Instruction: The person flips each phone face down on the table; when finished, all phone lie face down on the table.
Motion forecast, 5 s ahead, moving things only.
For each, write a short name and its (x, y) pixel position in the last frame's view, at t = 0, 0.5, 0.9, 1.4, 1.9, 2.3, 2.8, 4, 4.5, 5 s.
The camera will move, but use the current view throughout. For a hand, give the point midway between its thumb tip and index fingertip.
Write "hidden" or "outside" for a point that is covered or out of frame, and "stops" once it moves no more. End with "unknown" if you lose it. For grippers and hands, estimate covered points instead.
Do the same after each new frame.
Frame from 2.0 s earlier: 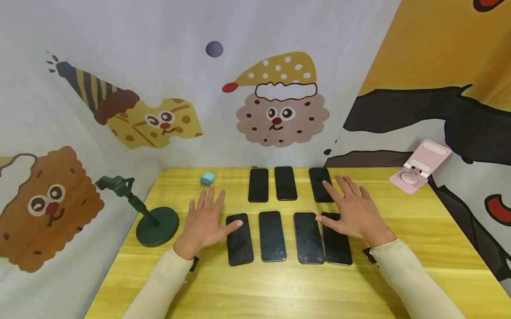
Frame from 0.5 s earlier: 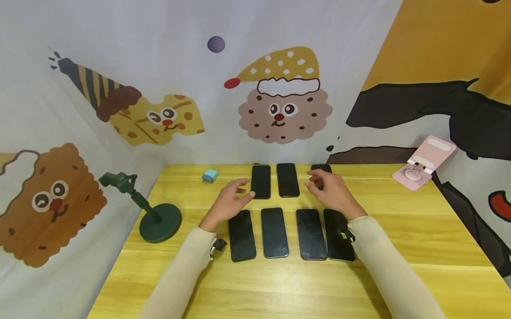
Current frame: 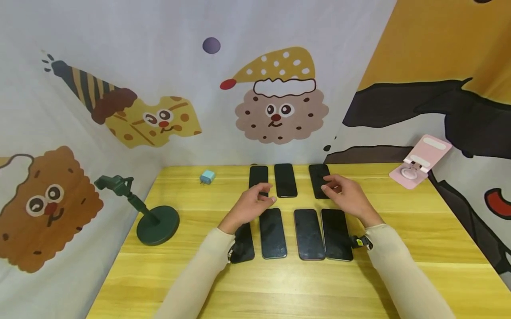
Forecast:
white smartphone: (337, 234) (337, 234) (337, 234) (337, 234) (341, 235) (344, 237) (345, 234) (350, 231) (355, 230) (354, 226)
left hand: (276, 192) (302, 203) (315, 211) (325, 218) (329, 221) (332, 227) (333, 221) (350, 224) (346, 222) (345, 219)
right hand: (325, 183) (339, 193) (344, 203) (348, 214) (351, 214) (357, 220) (356, 219) (349, 219) (361, 219) (362, 215)

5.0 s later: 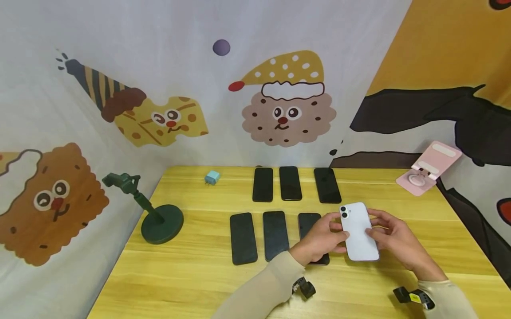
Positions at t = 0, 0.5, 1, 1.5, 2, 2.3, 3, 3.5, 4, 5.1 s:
left hand: (350, 224) (348, 225) (347, 226) (344, 226) (337, 225) (327, 224) (308, 227) (307, 226) (302, 225) (317, 223)
right hand: (368, 221) (365, 225) (364, 229) (365, 229) (353, 225) (343, 222) (326, 227) (325, 228) (321, 231) (320, 222)

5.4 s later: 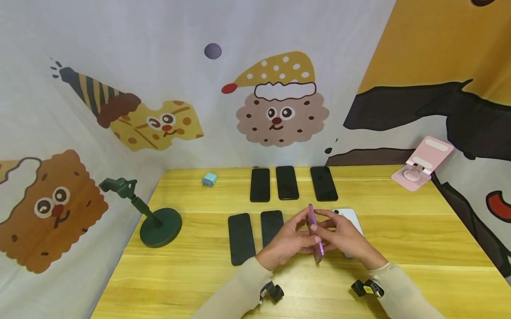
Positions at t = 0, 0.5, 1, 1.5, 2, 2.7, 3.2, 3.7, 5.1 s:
left hand: (318, 222) (315, 225) (308, 225) (306, 224) (306, 223) (306, 224) (304, 224) (292, 223) (268, 216)
right hand: (314, 220) (320, 219) (321, 214) (323, 214) (323, 219) (324, 225) (323, 222) (305, 219) (283, 221)

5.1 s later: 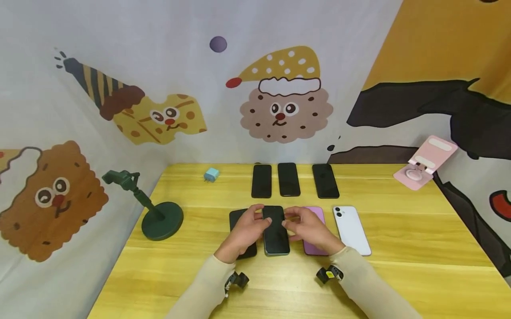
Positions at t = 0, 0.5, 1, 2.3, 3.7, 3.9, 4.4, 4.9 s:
teal blue smartphone: (275, 230) (277, 227) (280, 226) (287, 221) (281, 227) stops
left hand: (269, 212) (267, 214) (276, 212) (279, 216) (273, 218) (273, 221) (275, 224) (267, 223)
right hand: (285, 217) (283, 216) (283, 214) (293, 206) (292, 216) (291, 217) (289, 221) (280, 220)

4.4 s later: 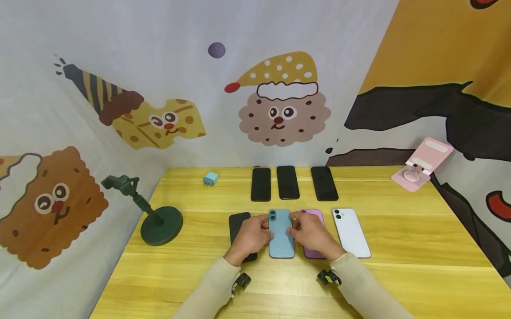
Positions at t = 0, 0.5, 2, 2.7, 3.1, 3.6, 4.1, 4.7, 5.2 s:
left hand: (274, 227) (267, 226) (230, 230) (230, 230) (234, 226) (246, 226) (245, 227) (235, 223) (233, 225)
right hand: (289, 224) (280, 223) (251, 224) (250, 226) (244, 229) (245, 222) (251, 223) (248, 217) (249, 219)

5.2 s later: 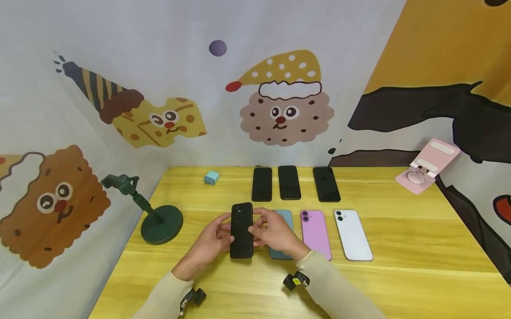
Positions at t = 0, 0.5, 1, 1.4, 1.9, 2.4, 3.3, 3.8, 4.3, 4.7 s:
left hand: (233, 226) (234, 228) (235, 230) (236, 232) (236, 232) (249, 220) (287, 194) (303, 183) (316, 181) (320, 180)
right hand: (250, 220) (253, 222) (254, 225) (255, 227) (255, 227) (263, 217) (302, 192) (312, 178) (317, 168) (329, 170)

